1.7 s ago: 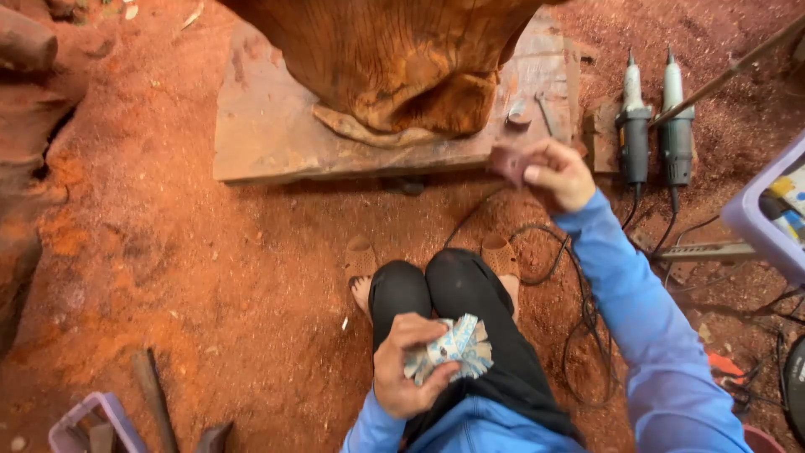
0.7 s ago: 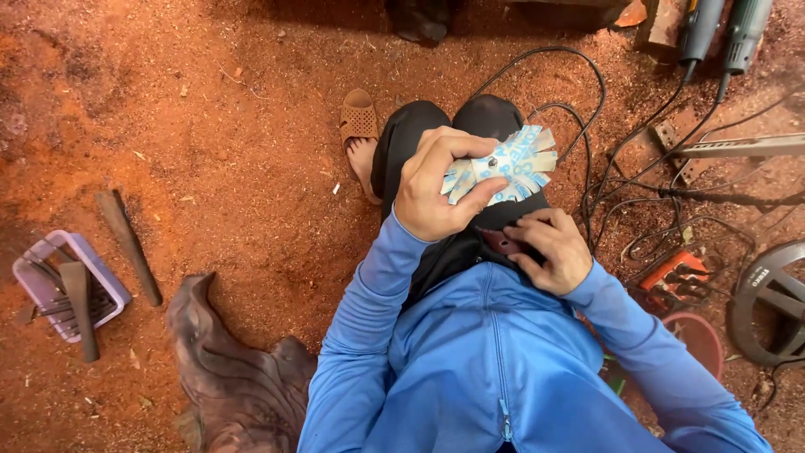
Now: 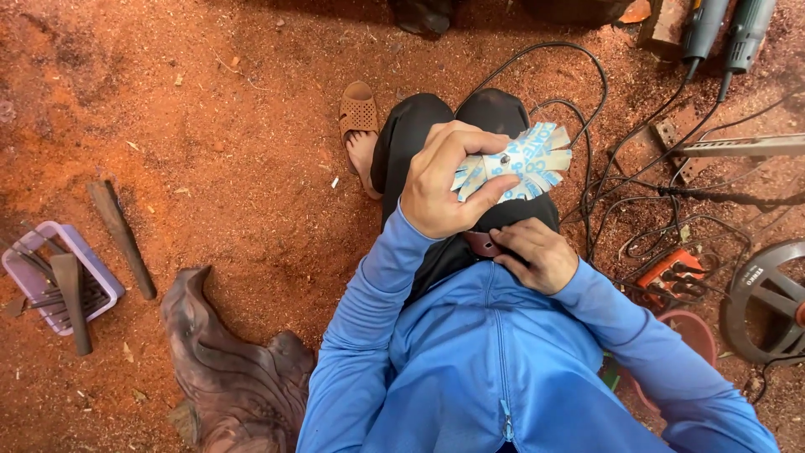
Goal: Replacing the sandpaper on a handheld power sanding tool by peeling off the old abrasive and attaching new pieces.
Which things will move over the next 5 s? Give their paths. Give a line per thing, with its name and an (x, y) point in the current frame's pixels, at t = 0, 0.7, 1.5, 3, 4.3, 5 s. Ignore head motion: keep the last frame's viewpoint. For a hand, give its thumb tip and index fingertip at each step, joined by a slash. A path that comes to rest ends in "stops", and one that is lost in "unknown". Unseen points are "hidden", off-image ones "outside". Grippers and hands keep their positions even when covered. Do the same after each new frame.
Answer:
handheld power sander with flap head: (509, 162) (515, 163) (516, 167) (494, 174) (524, 167) (506, 163)
maroon sandpaper piece: (483, 243) (486, 244) (495, 249) (506, 165) (514, 169) (511, 145)
left hand: (515, 176)/(501, 149) (520, 178)/(506, 149) (522, 181)/(507, 151) (504, 190)/(478, 158) (529, 182)/(510, 164) (514, 178)/(507, 150)
right hand: (493, 254)/(495, 236) (502, 255)/(498, 247) (514, 248)/(510, 247) (524, 167)/(524, 138) (517, 224)/(503, 221) (576, 190)/(572, 171)

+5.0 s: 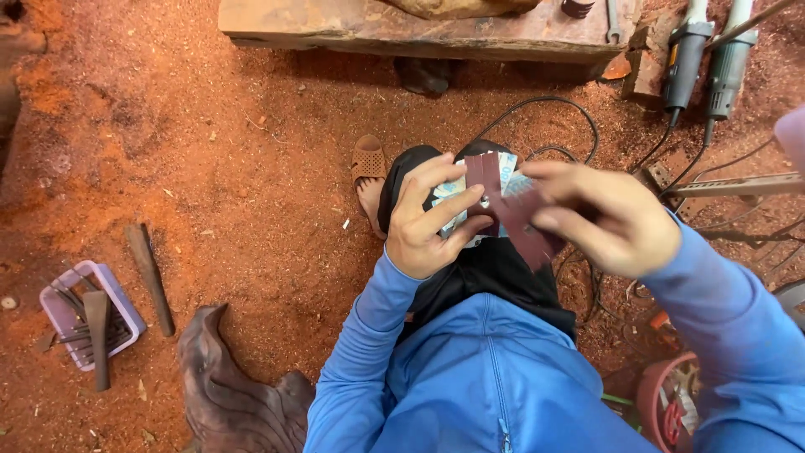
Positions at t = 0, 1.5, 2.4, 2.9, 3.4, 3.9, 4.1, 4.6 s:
handheld power sander with flap head: (481, 201) (498, 199) (503, 169) (503, 192) stops
maroon sandpaper piece: (528, 226) (487, 192) (493, 168) (495, 191) (491, 190) stops
maroon sandpaper piece: (577, 6) (577, 6) (565, 107) (476, 276) (462, 282) (463, 299) (463, 303) (502, 281)
left hand: (488, 214)/(479, 191) (508, 211)/(478, 197) (508, 187)/(484, 172) (509, 204)/(486, 189) (503, 206)/(485, 192) (501, 208)/(484, 194) (501, 208)/(483, 194) (501, 208)/(486, 188)
right hand: (539, 222)/(535, 207) (528, 158)/(529, 154) (573, 114)/(572, 110) (480, 289)/(483, 286) (475, 288)/(469, 288) (474, 296)/(474, 306) (472, 304)/(473, 306) (522, 282)/(512, 275)

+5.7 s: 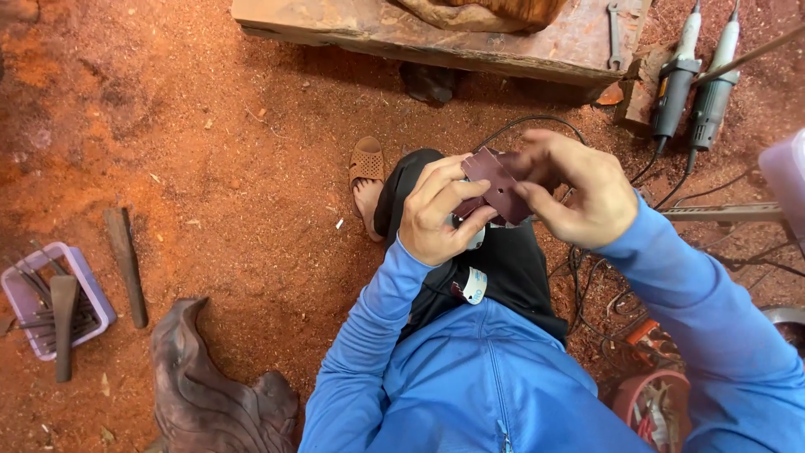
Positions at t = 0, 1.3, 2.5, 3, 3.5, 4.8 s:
handheld power sander with flap head: (493, 205) (515, 189) (482, 209) (485, 210) (508, 186) (509, 181)
maroon sandpaper piece: (498, 187) (514, 179) hidden hidden hidden hidden
maroon sandpaper piece: (473, 286) (473, 286) (500, 181) (496, 182) (509, 184) (512, 182)
left hand: (496, 206)/(488, 184) (520, 198)/(498, 198) (497, 207)/(472, 197) (502, 199)/(499, 183) (537, 215)/(502, 196) (520, 199)/(497, 183)
right hand: (514, 179)/(512, 169) (523, 226)/(523, 219) (518, 167)/(515, 172) (516, 169)/(512, 168) (531, 199)/(539, 192) (483, 316)/(476, 302)

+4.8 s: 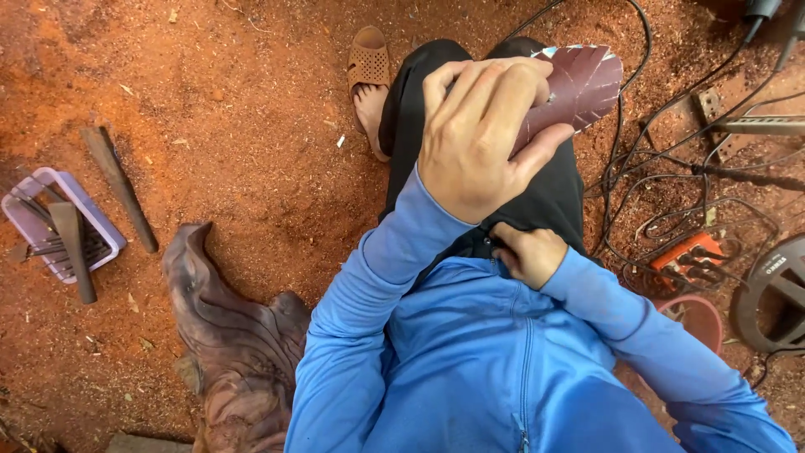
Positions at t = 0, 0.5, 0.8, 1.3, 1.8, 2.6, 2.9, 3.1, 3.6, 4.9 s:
handheld power sander with flap head: (561, 96) (564, 99) (558, 91) (539, 113) (514, 124) (515, 122) (512, 123) (504, 131) (505, 151) (507, 156)
maroon sandpaper piece: (562, 96) (567, 99) (564, 91) (549, 106) (519, 123) (515, 124) (511, 125) (508, 122) (511, 124) (517, 139)
small metal nut: (488, 240) hidden hidden hidden hidden (538, 110) hidden hidden hidden hidden
left hand: (573, 124)/(541, 98) (572, 125)/(539, 97) (566, 128)/(535, 96) (554, 133)/(523, 89) (538, 125)/(521, 98) (538, 129)/(524, 95) (532, 131)/(516, 90) (531, 127)/(507, 74) (538, 123)/(509, 65) (545, 138)/(490, 36)
right hand: (502, 253)/(495, 238) (500, 259)/(484, 249) (492, 252)/(482, 247) (497, 250)/(495, 247) (557, 110)/(565, 109) (554, 105)/(540, 111) (545, 113)/(562, 99) (544, 113)/(550, 95) (533, 97)/(570, 80) (533, 100)/(532, 95)

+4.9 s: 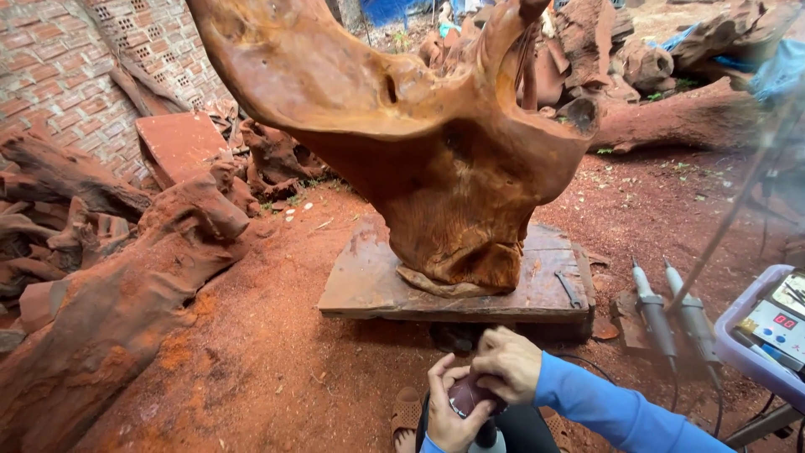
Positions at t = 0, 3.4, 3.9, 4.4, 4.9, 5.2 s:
handheld power sander with flap head: (477, 415) hidden (467, 363) (490, 374) (494, 380) (496, 392)
maroon sandpaper piece: (473, 398) hidden (468, 363) (490, 374) (494, 380) (496, 391)
small metal wrench: (567, 289) (567, 289) (567, 289) (574, 288) (561, 327) (520, 356)
small metal nut: hidden hidden (468, 362) (488, 375) (490, 378) (492, 383)
left hand: (492, 400)/(452, 356) (630, 413)/(627, 392) (480, 398)/(456, 349) (513, 394)/(488, 351) (510, 396)/(497, 362) (511, 398)/(501, 370)

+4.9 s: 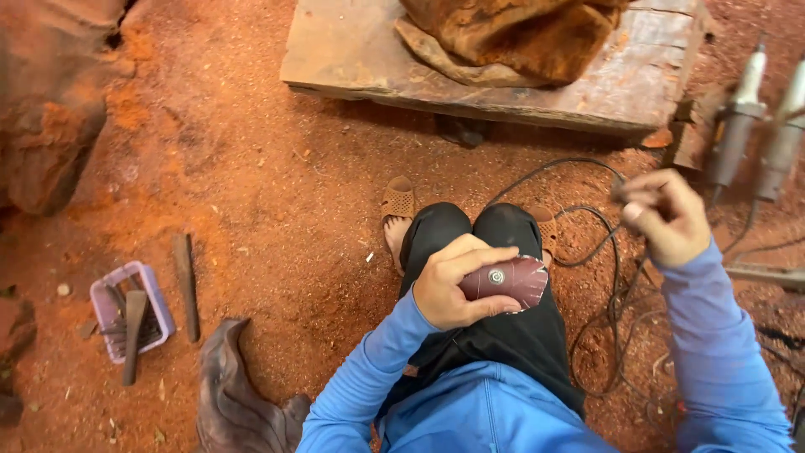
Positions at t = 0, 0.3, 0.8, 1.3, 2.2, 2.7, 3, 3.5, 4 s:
handheld power sander with flap head: (501, 281) (498, 295) (491, 296) (515, 292) (477, 317) (480, 302) (480, 274) (481, 249) (487, 258)
maroon sandpaper piece: (501, 281) (500, 294) (495, 294) (520, 290) (489, 307) (490, 285) (497, 224) (482, 240) (491, 251)
small metal wrench: (623, 193) (554, 277) (527, 281) (497, 342) (530, 291) (527, 280) (536, 246) (513, 303) (484, 297)
small metal nut: (496, 277) (497, 283) (495, 282) (517, 284) (487, 293) (488, 272) (501, 220) (482, 235) hidden
left hand: (517, 308)/(513, 257) (518, 310)/(514, 268) (514, 310)/(512, 267) (542, 307)/(531, 274) (504, 324)/(510, 287) (518, 306)/(498, 269) (519, 242)/(501, 222) (506, 254)/(488, 239) (522, 263)/(483, 247)
right hand: (626, 209)/(626, 190) (563, 280)/(550, 269) (536, 284)/(528, 285) (476, 396)/(455, 386) (575, 299)/(526, 285) (556, 298)/(517, 279) (557, 278)/(528, 246) (470, 374)/(454, 344) (396, 373)/(391, 335)

